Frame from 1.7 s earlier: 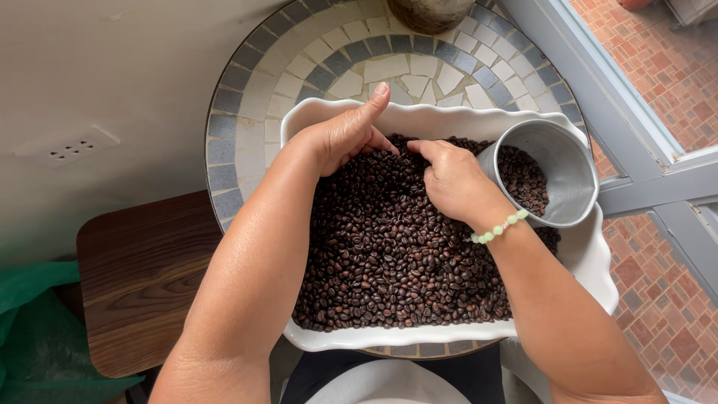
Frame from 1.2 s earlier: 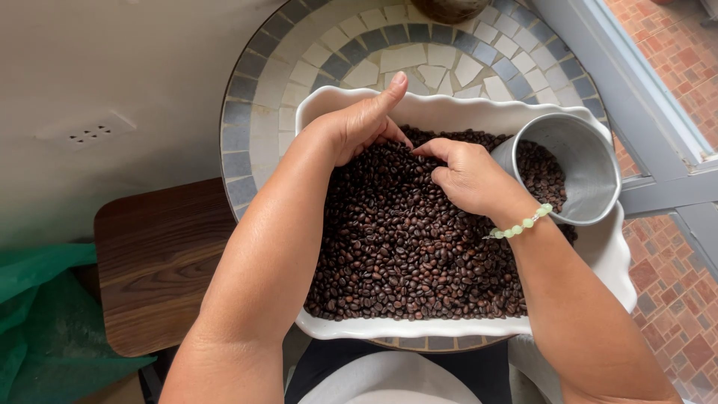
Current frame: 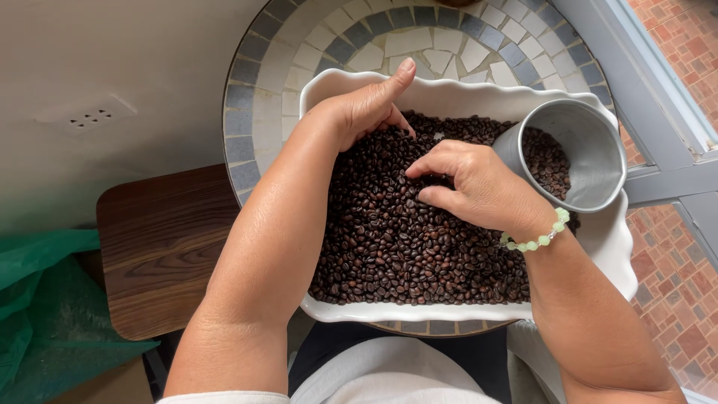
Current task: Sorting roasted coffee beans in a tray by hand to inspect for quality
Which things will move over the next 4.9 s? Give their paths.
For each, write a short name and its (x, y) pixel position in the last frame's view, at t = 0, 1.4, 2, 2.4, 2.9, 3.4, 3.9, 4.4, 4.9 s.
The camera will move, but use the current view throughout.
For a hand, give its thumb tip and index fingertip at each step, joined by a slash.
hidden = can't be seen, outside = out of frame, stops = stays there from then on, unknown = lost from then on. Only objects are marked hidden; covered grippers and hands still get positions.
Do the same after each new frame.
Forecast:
left hand: (409, 59)/(414, 143) (410, 58)/(417, 130) (409, 60)/(413, 133) (407, 60)/(414, 136) (414, 60)/(424, 142) (413, 59)/(425, 144) (416, 62)/(423, 142) (418, 59)/(425, 138) (431, 58)/(431, 144)
right hand: (421, 194)/(409, 176) (406, 179)/(391, 173) (434, 188)/(418, 194) (437, 185)/(425, 176) (436, 152)/(426, 149) (421, 163)/(412, 156) (410, 179)/(397, 168) (451, 253)/(428, 231) (444, 249)/(428, 222)

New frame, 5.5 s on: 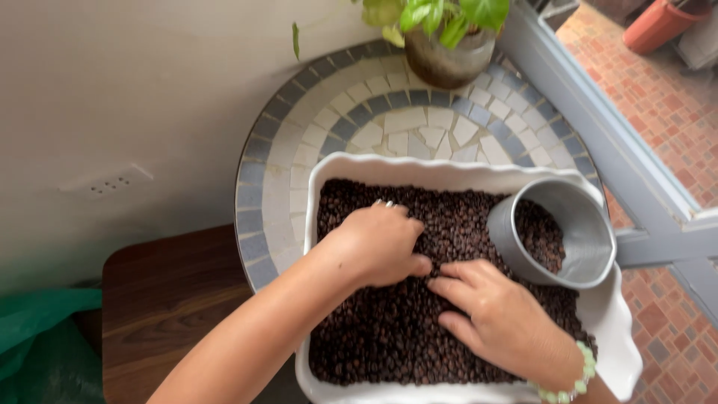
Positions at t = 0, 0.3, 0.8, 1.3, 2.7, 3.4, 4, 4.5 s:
left hand: (432, 265)/(410, 242) (410, 291)/(405, 235) (401, 281)/(403, 234) (364, 99)/(399, 89) (377, 77)/(377, 85) (375, 95)/(379, 96) (376, 99)/(379, 110) (393, 108)/(391, 116)
right hand: (443, 318)/(433, 281) (449, 327)/(434, 284) (436, 317)/(436, 286) (452, 269)/(448, 263) (452, 262)/(450, 254) (451, 263)/(448, 256) (453, 256)/(450, 247) (458, 248)/(455, 242)

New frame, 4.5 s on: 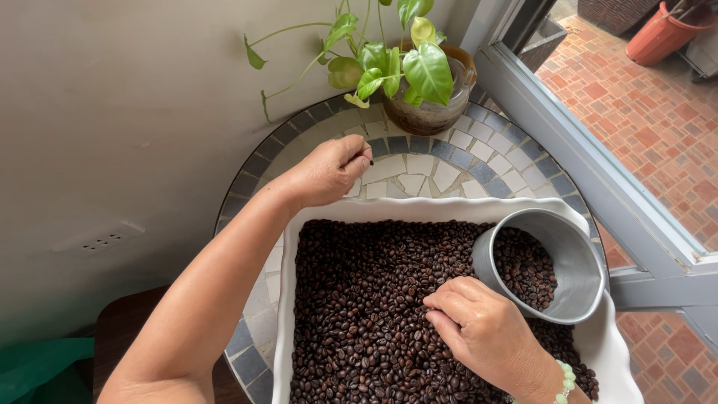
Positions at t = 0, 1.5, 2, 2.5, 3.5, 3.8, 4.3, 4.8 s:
small handful of roasted coffee beans: hidden hidden (442, 266) (430, 288) (432, 288) (433, 288) (430, 292) (427, 290)
left hand: (363, 161)/(361, 169) (457, 243)/(462, 242) (465, 248)/(461, 258) (400, 219)/(457, 268) (393, 220)/(457, 261) stops
right hand: (431, 309)/(428, 302) (515, 256)/(515, 258) (509, 257)/(508, 257) (487, 263)/(489, 263) (457, 281)/(451, 280) (458, 281)/(451, 280) (445, 285)/(446, 283) (442, 293)/(441, 294)

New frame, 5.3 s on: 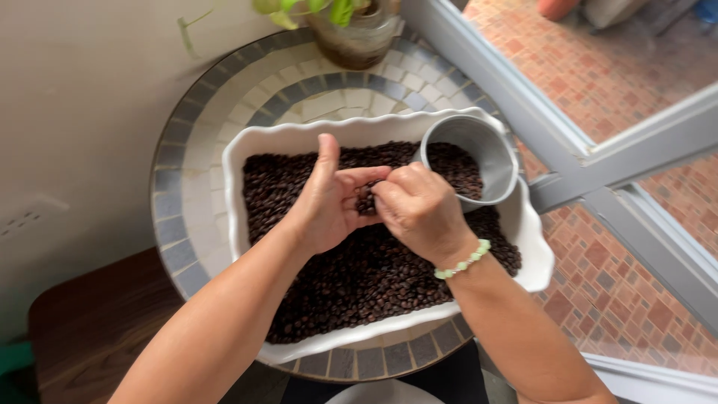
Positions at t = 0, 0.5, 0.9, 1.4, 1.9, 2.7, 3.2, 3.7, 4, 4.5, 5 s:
left hand: (318, 136)/(390, 169) (322, 139)/(389, 174) (330, 139)/(392, 172) (352, 148)/(377, 167) (351, 137)/(363, 168) (355, 137)/(368, 176) (354, 135)/(369, 179) (355, 140)/(369, 181) (362, 143)/(370, 184) (389, 179)/(375, 190) (377, 216)/(373, 189)
right hand: (377, 186)/(380, 193) (388, 183)/(381, 185) (410, 166)/(406, 171) (478, 161)/(472, 157) (412, 207)/(399, 195) (404, 226)/(390, 192) (408, 236)/(381, 197) (449, 249)/(446, 210) (446, 256)/(441, 213) (446, 259)/(436, 219) (447, 260)/(435, 225)

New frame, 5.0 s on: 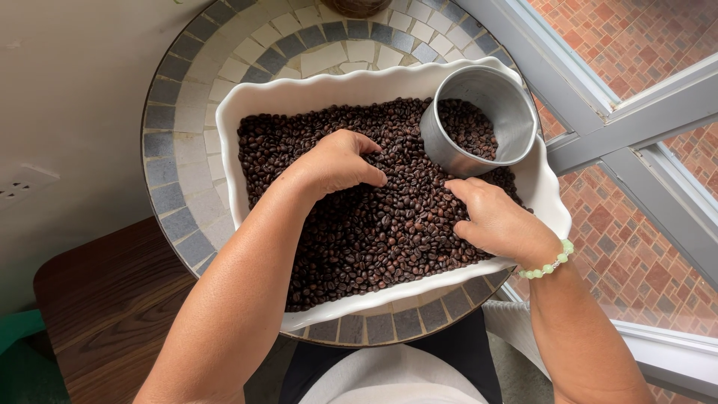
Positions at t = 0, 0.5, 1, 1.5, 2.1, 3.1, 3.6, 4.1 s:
left hand: (383, 181)/(379, 152) (374, 184)/(378, 157) (374, 169)/(370, 146) (372, 169)/(369, 152) (368, 166)/(366, 147) (371, 149)/(378, 135) (384, 115)/(374, 149) (374, 100)/(375, 149)
right hand: (457, 226)/(444, 189) (456, 226)/(438, 191) (430, 164)/(416, 162) (412, 135)/(406, 131) (433, 113)/(428, 113) (463, 183)/(451, 173) (448, 216)/(428, 172) (441, 219)/(404, 173)

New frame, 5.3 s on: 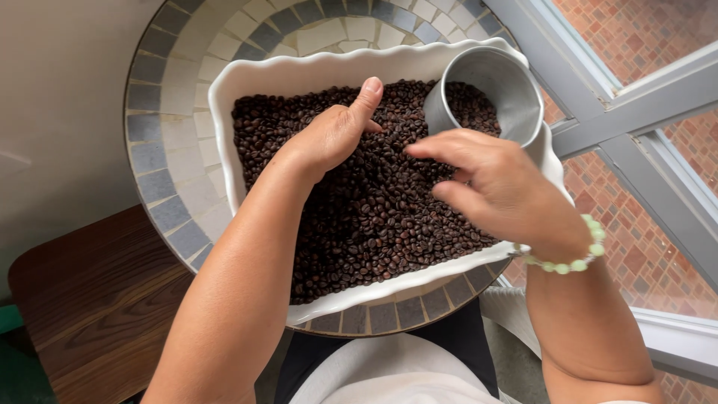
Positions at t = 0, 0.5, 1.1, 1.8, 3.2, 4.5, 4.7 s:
left hand: (377, 78)/(385, 136) (380, 74)/(379, 131) (379, 79)/(375, 129) (381, 90)/(380, 135) (381, 94)/(368, 134) (376, 81)/(372, 130) (371, 81)/(373, 132)
right hand: (434, 185)/(407, 148) (487, 210)/(483, 176) (486, 213)/(479, 184) (480, 216)/(470, 190) (432, 230)/(415, 225) (397, 232)/(377, 224) (419, 214)/(404, 200)

